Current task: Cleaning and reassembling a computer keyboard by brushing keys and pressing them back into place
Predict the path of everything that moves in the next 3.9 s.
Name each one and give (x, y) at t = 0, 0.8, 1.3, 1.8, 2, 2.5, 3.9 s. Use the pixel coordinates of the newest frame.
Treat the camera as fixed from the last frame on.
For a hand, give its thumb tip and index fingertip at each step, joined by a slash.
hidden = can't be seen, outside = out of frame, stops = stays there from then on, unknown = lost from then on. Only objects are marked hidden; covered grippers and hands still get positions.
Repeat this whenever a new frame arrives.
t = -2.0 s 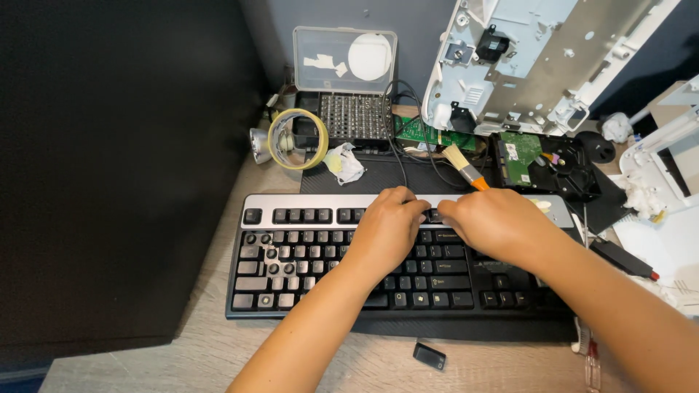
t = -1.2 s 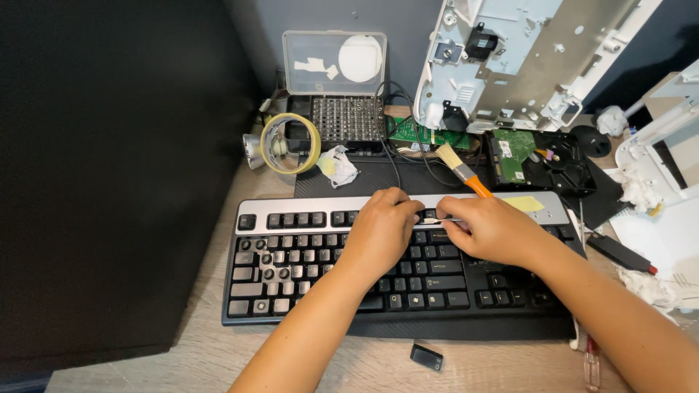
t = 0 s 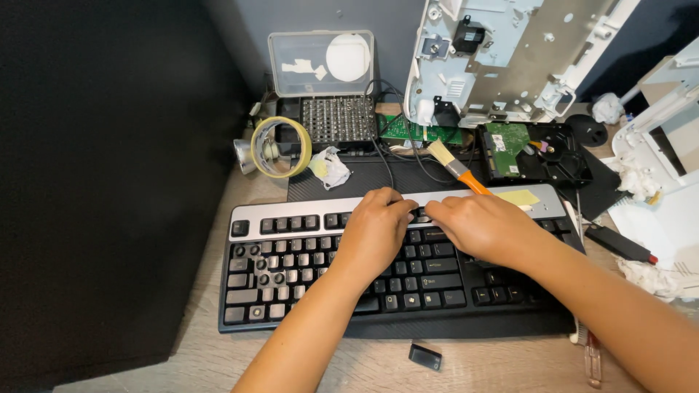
orange-handled paintbrush: (466, 177) (466, 177) (465, 180) (477, 182) (485, 177) (464, 213) (454, 222)
small black keycap: hidden hidden (404, 198) (383, 178) (383, 180) (385, 191) (384, 181)
thin white-handled prying tool: (425, 218) (448, 176) (473, 192) hidden hidden hidden hidden
left hand: (407, 216)/(413, 209) (411, 218)/(415, 208) (406, 204)/(410, 186) (379, 188)/(383, 166) (385, 191)/(385, 167) (392, 196)/(392, 176) (385, 190)/(386, 170)
right hand: (443, 220)/(441, 219) (463, 186)/(453, 178) (474, 202)/(473, 185) (499, 204)/(464, 166) (463, 193)/(477, 155) (464, 226)/(452, 211) (454, 239)/(444, 227)

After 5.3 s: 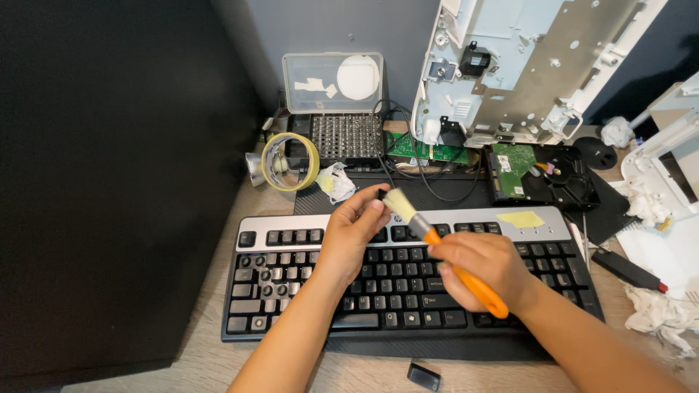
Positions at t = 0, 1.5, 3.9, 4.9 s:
orange-handled paintbrush: (442, 249) (455, 259) (444, 214) (478, 227)
small black keycap: (382, 194) (387, 199) hidden (398, 214)
left hand: (383, 201)/(387, 184) (385, 204)/(389, 188) (233, 180)/(217, 84) (395, 219)/(397, 204)
right hand: (442, 263)/(430, 255) (447, 272)/(438, 264) (433, 237)/(433, 216) (487, 225)/(467, 216)

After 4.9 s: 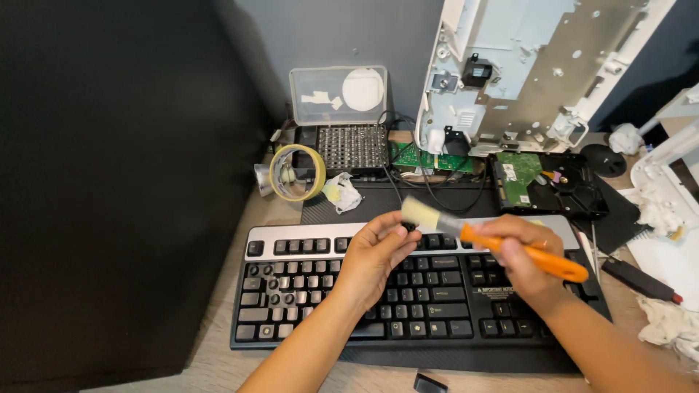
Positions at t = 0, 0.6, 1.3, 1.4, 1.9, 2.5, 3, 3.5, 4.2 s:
orange-handled paintbrush: (489, 240) (499, 226) (482, 250) (486, 242) (479, 246) (461, 220) (465, 222) (464, 223) (459, 225)
left hand: (405, 231)/(407, 216) (405, 232)/(392, 205) (406, 238)/(393, 201) (405, 238)/(391, 201) (405, 238)/(387, 200) (417, 243)/(422, 227) (420, 245)/(424, 236) (422, 246)/(424, 237) (414, 246)/(424, 238)
right hand: (498, 239)/(478, 229) (512, 219)/(488, 220) (490, 237)/(473, 238) (492, 230)/(476, 231) (487, 235)/(475, 235) (452, 227)/(450, 215) (454, 231)/(451, 218) (453, 232)/(451, 219) (447, 238)/(445, 222)

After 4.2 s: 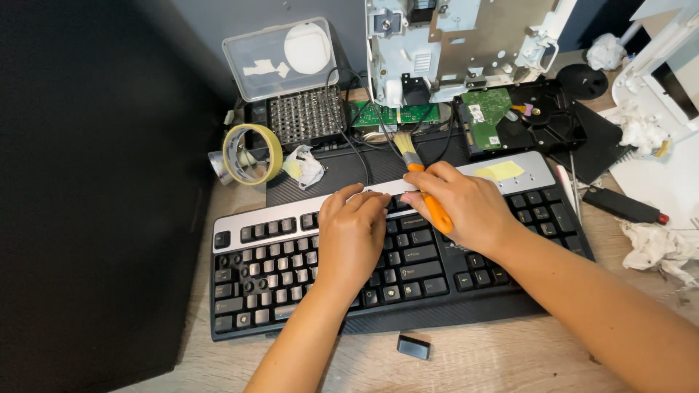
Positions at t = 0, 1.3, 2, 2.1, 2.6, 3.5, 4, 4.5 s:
orange-handled paintbrush: (423, 182) (407, 188) (403, 190) (403, 190) (387, 202) (376, 200) (381, 198) (380, 213)
left hand: (380, 212)/(388, 202) (377, 208)/(384, 195) (378, 212)/(386, 205) (378, 212)/(387, 206) (378, 214)/(380, 204) (380, 218)/(380, 210) (384, 227)/(385, 213) (373, 222)/(379, 205)
right hand: (411, 198)/(408, 181) (415, 202)/(406, 184) (414, 201)/(407, 186) (414, 201)/(407, 186) (409, 215)/(397, 200) (408, 227)/(397, 212) (407, 229)/(403, 219) (403, 227)/(397, 213)

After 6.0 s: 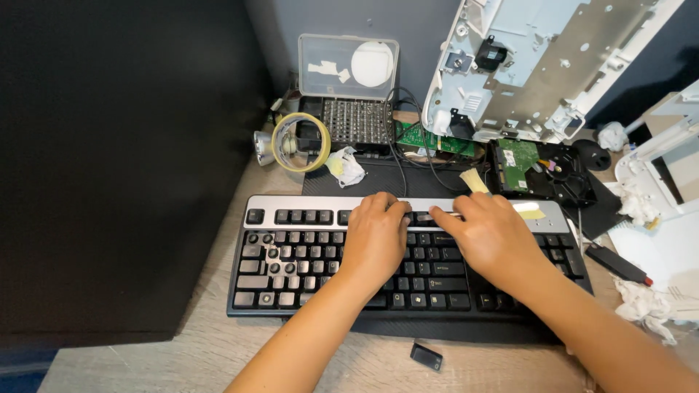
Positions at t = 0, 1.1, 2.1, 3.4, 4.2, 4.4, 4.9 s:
orange-handled paintbrush: (483, 192) (483, 192) (483, 192) (524, 209) (496, 239) (493, 246) (498, 246)
thin white-handled prying tool: (455, 214) (424, 221) hidden hidden hidden hidden hidden
left hand: (403, 221)/(407, 213) (406, 223)/(409, 209) (409, 216)/(411, 217) (406, 204)/(408, 180) (415, 213)/(416, 191) (412, 214)/(409, 193) (413, 208)/(414, 189)
right hand: (455, 222)/(438, 215) (444, 229)/(428, 219) (448, 222)/(418, 203) (516, 201)/(486, 176) (461, 237)/(453, 219) (455, 242)/(446, 225) (461, 237)/(450, 224)

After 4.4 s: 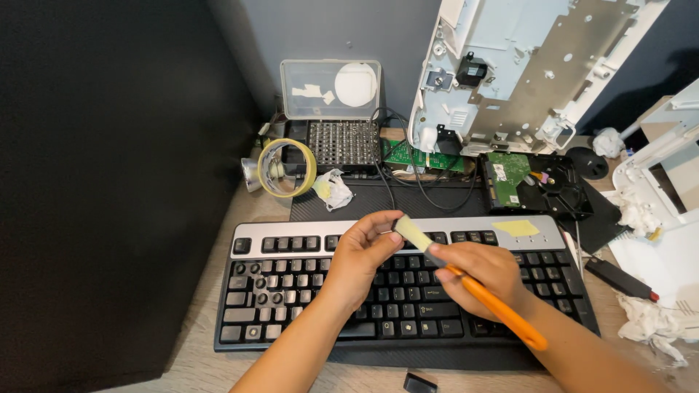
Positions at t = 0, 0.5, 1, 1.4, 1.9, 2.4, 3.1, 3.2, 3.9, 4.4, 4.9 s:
orange-handled paintbrush: (467, 281) (470, 280) (480, 276) (469, 279) (477, 279) (471, 282) (475, 283) (481, 284) (489, 280) (480, 281) (490, 265)
right hand: (440, 267)/(430, 250) (446, 261)/(434, 249) (453, 253)/(444, 240) (442, 259)/(431, 246) (450, 262)/(439, 248) (446, 260)/(432, 249) (448, 262)/(435, 252) (453, 261)/(439, 251) (459, 260)/(444, 252) (452, 264)/(438, 254) (461, 239)/(451, 227)

